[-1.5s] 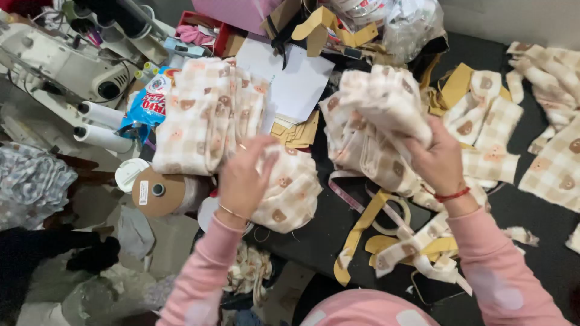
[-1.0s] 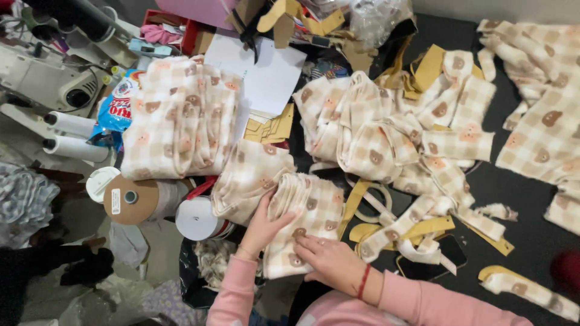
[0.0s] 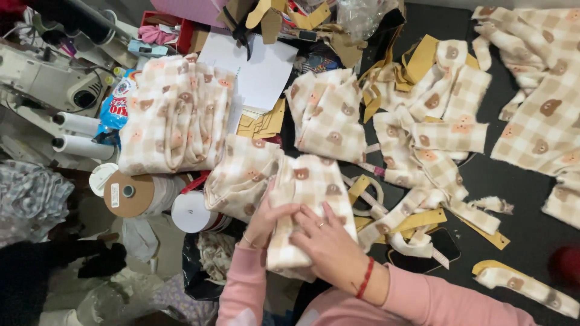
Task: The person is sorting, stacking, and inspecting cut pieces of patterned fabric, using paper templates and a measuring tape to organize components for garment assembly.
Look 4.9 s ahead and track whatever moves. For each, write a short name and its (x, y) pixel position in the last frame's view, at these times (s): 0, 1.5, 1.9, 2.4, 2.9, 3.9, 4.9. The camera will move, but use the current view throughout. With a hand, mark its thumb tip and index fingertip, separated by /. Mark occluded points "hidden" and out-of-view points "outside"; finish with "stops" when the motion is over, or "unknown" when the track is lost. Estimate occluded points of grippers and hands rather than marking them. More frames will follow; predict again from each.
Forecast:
folded bear-print fabric bundle: (308, 204) (296, 203) (289, 205) stops
curved bear-print fabric strip: (526, 288) (526, 288) (526, 288) (524, 281) (570, 305) (567, 315) (527, 286)
left hand: (295, 204)/(291, 175) (271, 192)/(248, 171) (297, 200)/(285, 179) (375, 243)/(373, 241) (389, 256)/(391, 252) outside/(453, 317) (365, 257)/(354, 241)
right hand: (310, 253)/(295, 233) (297, 268)/(274, 233) (459, 219)/(454, 209) (530, 287)/(528, 278) (494, 303)/(501, 296) (505, 320)/(508, 294) (413, 262)/(413, 250)

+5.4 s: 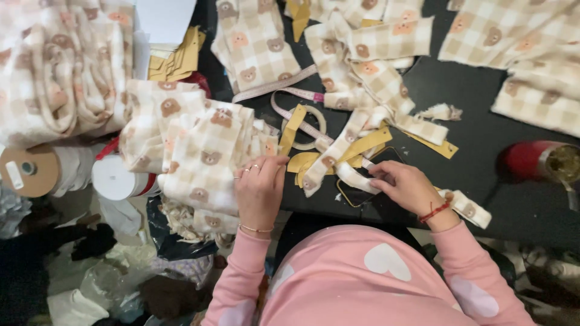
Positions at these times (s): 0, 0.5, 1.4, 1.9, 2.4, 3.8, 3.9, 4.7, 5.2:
rectangular bear-print fabric piece: (391, 41) (391, 41) (377, 25) (303, 157) (273, 187) (370, 204) stops
tapered yellow paper template: hidden hidden (424, 18) (393, 22) outside hidden hidden hidden hidden
beige checked fabric strip: (423, 129) (423, 129) (423, 129) (423, 129) (423, 129) (423, 129) (423, 129) (437, 125) (436, 114)
left hand: (281, 165)/(284, 161) (312, 168)/(313, 164) (321, 163)/(305, 134) (297, 176)/(295, 168) (272, 183)/(269, 174) (328, 196)/(327, 183) (323, 191)/(320, 178) (306, 184)/(303, 175) (319, 180)/(317, 171)
right hand: (373, 184)/(372, 172) (429, 115)/(432, 108) (370, 61)/(372, 49) (419, 24)/outside outside (402, 202)/(408, 190) (420, 188)/(424, 178) (459, 132)/(468, 129) (457, 121)/(467, 109)

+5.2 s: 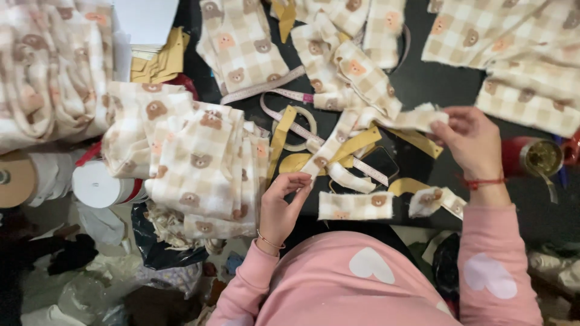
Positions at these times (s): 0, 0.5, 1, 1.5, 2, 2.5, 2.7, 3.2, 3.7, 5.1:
curved bear-print fabric strip: (437, 201) (437, 201) (437, 201) (437, 201) (437, 201) (437, 201) (437, 201) (442, 202) (433, 201) (449, 203)
beige checked fabric strip: (417, 119) (405, 131) (399, 129) (400, 128) (390, 119) (410, 130) stops
left hand: (308, 186)/(306, 177) (252, 171)/(247, 163) (233, 188)/(219, 169) (248, 193)/(234, 170) (257, 188)/(255, 174) (255, 193)/(247, 180) (262, 190)/(258, 179) (296, 191)/(296, 183) (307, 202)/(306, 194) (316, 173)/(307, 163)
right hand: (436, 124)/(445, 113) (444, 138)/(455, 120) (416, 147)/(423, 131) (413, 144)/(418, 130) (393, 116)/(399, 104) (427, 124)/(429, 131) (447, 146)/(449, 151) (445, 209)/(445, 191) (430, 197)/(429, 192) (355, 183)/(360, 174)

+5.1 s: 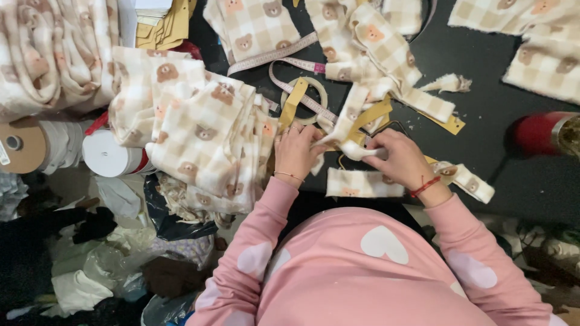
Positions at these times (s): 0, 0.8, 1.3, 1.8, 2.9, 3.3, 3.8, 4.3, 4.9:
small stack of bear-print fabric panels: (254, 25) (254, 25) (254, 25) (254, 25) (256, 1) (266, 3) outside outside outside
rectangular bear-print fabric piece: (362, 184) (362, 184) (361, 191) (415, 175) hidden hidden hidden hidden hidden
short cream fabric strip: (358, 151) (343, 161) (357, 178) (396, 172) hidden hidden hidden hidden hidden
long narrow bear-print fabric strip: (342, 125) (336, 107) (316, 101) stops
curved yellow paper template: (370, 115) (370, 115) (370, 115) (370, 115) (370, 115) (370, 115) (370, 115) (370, 115) (330, 124)
left hand: (325, 148)/(316, 138) (308, 112)/(313, 94) (308, 145)/(308, 142) outside outside outside outside (218, 144)/(214, 139) (287, 113)/(296, 104)
right hand: (365, 160)/(371, 150) (368, 165)/(355, 152) (383, 193)/(393, 174) (413, 181)/(414, 163) outside outside outside outside (352, 135)/(356, 118)

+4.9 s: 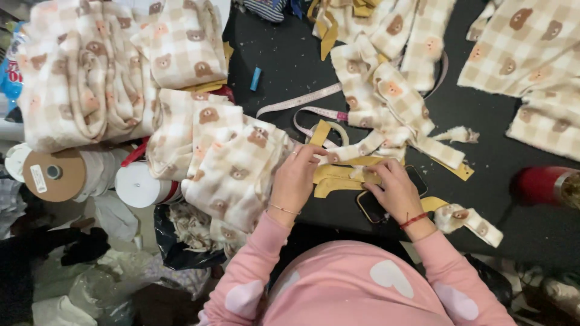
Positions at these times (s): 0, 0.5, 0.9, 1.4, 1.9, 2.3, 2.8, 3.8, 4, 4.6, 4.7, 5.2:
long narrow bear-print fabric strip: (352, 150) (352, 150) (352, 150) (352, 150) (352, 150) (352, 150) (352, 150) (352, 150) (352, 150) (324, 150) stops
curved yellow paper template: (346, 172) (373, 139) (336, 12) (283, 31) (342, 165) (320, 157) outside hidden hidden hidden hidden hidden
curved yellow paper template: (339, 186) (341, 181) (341, 179) (353, 179) (339, 175) (325, 173) outside hidden hidden hidden hidden hidden
left hand: (313, 163)/(322, 155) (317, 198)/(311, 191) (310, 178)/(301, 177) (329, 182)/(324, 169) (316, 171)/(321, 163) (295, 167)/(293, 147) (255, 169)/(236, 162) (218, 222)/(184, 216) (227, 209)/(208, 203) (295, 162)/(288, 152) (292, 170)/(283, 158) (272, 182)/(264, 180)
right hand: (367, 184)/(372, 169) (410, 141)/(410, 135) (365, 5)/(369, 1) (314, 42)/(310, 34) (363, 159)/(355, 150) (337, 135)/(331, 133) outside (420, 139)/(415, 134) (481, 142)/(477, 135) (353, 147)/(348, 138) (352, 150)/(347, 139) (351, 155)/(351, 140)

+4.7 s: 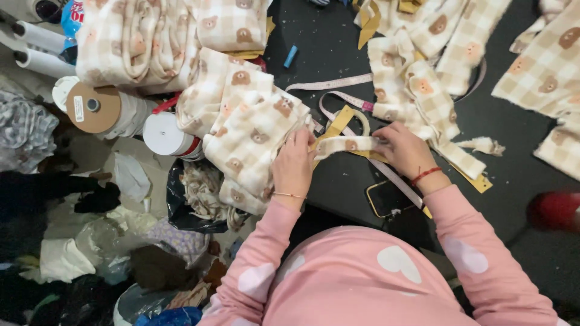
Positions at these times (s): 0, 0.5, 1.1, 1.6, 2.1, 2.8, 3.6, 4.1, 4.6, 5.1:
long narrow bear-print fabric strip: (349, 144) (348, 145) (350, 157) (368, 156) stops
long yellow paper template: (336, 125) (336, 125) (336, 125) (336, 125) (331, 141) outside hidden hidden hidden hidden
wide bear-print fabric strip: (469, 45) (469, 45) (469, 45) (469, 45) (469, 45) (469, 45) (469, 45) (464, 52) (466, 58) (498, 63)
left hand: (316, 153)/(310, 139) (297, 157)/(289, 153) (307, 162)/(307, 157) (325, 192)/(322, 164) (330, 191)/(326, 158) (330, 181)/(337, 167) (337, 172)/(340, 158) (316, 207)/(318, 195) (350, 193)/(355, 181) (361, 181)/(366, 168)
right hand: (378, 147)/(375, 136) (375, 152)/(378, 138) (375, 168)/(377, 157) (395, 168)/(400, 160) (343, 120)/(343, 107) outside (521, 25)/(523, 19) (483, 29)/(505, 7) (479, 41)/(508, 8) outside

